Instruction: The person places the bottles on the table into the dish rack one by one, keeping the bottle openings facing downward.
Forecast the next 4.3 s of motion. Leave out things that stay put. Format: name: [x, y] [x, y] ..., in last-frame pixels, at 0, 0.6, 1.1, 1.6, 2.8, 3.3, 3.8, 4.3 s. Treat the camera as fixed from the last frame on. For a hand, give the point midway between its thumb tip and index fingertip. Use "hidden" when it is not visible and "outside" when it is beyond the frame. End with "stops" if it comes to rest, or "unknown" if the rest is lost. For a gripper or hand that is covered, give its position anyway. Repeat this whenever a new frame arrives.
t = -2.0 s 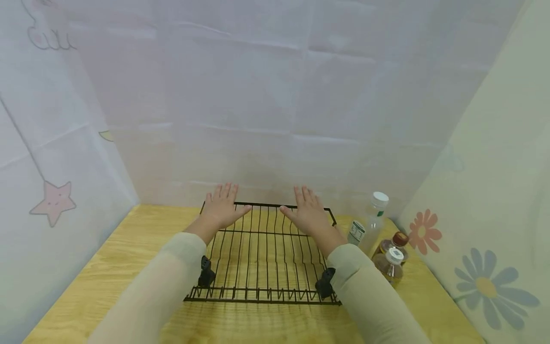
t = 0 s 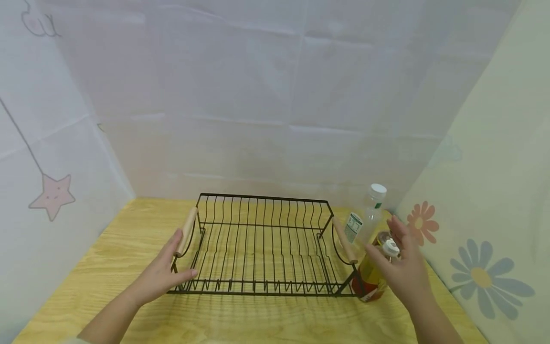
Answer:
yellow and red labeled bottle with white cap: [375, 271] [375, 271] [375, 271] [376, 270] [380, 263] [381, 246] [366, 228] [343, 217]
right hand: [387, 231] [411, 258] [402, 271] [395, 266] [393, 255] [390, 237] [371, 218] [345, 210]

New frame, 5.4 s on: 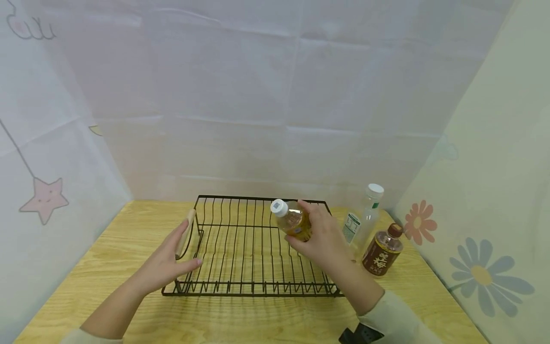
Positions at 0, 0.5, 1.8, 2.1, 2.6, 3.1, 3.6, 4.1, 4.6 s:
yellow and red labeled bottle with white cap: [299, 225] [287, 231] [279, 238] [280, 239] [279, 236] [275, 227] [272, 221] [271, 216] [276, 217]
left hand: [200, 240] [231, 232] [264, 239] [264, 240] [262, 241] [254, 236] [248, 233] stops
right hand: [298, 221] [286, 228] [273, 242] [273, 242] [273, 242] [280, 237] [299, 224] [310, 217] [313, 206]

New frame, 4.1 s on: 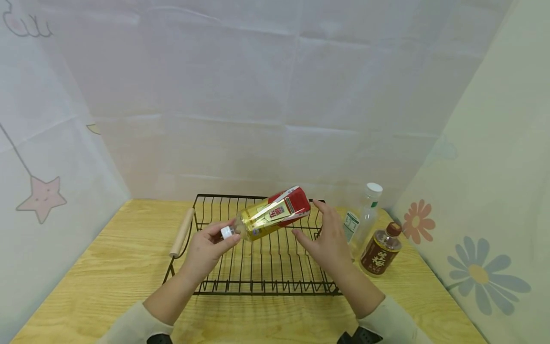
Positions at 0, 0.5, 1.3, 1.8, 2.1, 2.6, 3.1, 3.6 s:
yellow and red labeled bottle with white cap: [270, 215] [275, 217] [274, 221] [274, 221] [274, 221] [266, 220] [259, 215] [247, 211]
left hand: [242, 230] [246, 233] [255, 250] [250, 246] [225, 245] [187, 243] [183, 246] [185, 255]
right hand: [309, 216] [312, 205] [303, 202] [300, 200] [295, 200] [282, 197] [271, 193] [258, 189]

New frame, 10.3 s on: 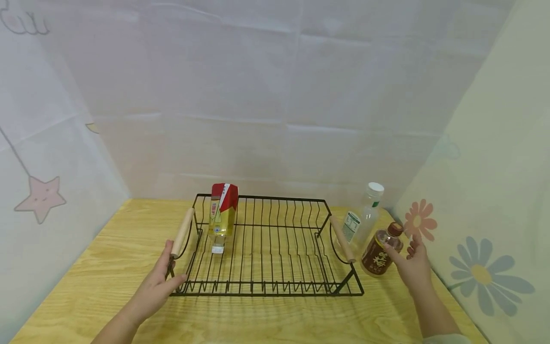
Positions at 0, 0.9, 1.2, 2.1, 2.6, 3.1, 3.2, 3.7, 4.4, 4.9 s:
brown labeled bottle with brown cap: [382, 250] [383, 250] [383, 250] [391, 237] [395, 224] [389, 210] [386, 208] [356, 199] [321, 205] [303, 209]
right hand: [409, 238] [396, 245] [397, 244] [404, 232] [412, 217] [406, 202] [402, 200] [369, 191] [329, 197] [311, 203]

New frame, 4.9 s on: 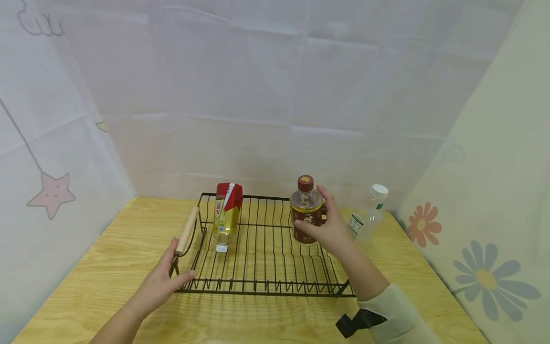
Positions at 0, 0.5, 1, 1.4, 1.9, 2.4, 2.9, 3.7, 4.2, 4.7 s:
brown labeled bottle with brown cap: [306, 210] [295, 217] [289, 222] [284, 225] [278, 229] [273, 235] [272, 239] [271, 244] [270, 245] [268, 239]
left hand: [188, 253] [189, 249] [200, 242] [220, 239] [243, 233] [255, 227] [261, 230] [264, 241] stops
right hand: [314, 204] [302, 211] [295, 215] [289, 220] [282, 227] [277, 235] [274, 241] [270, 246] [270, 247] [273, 242]

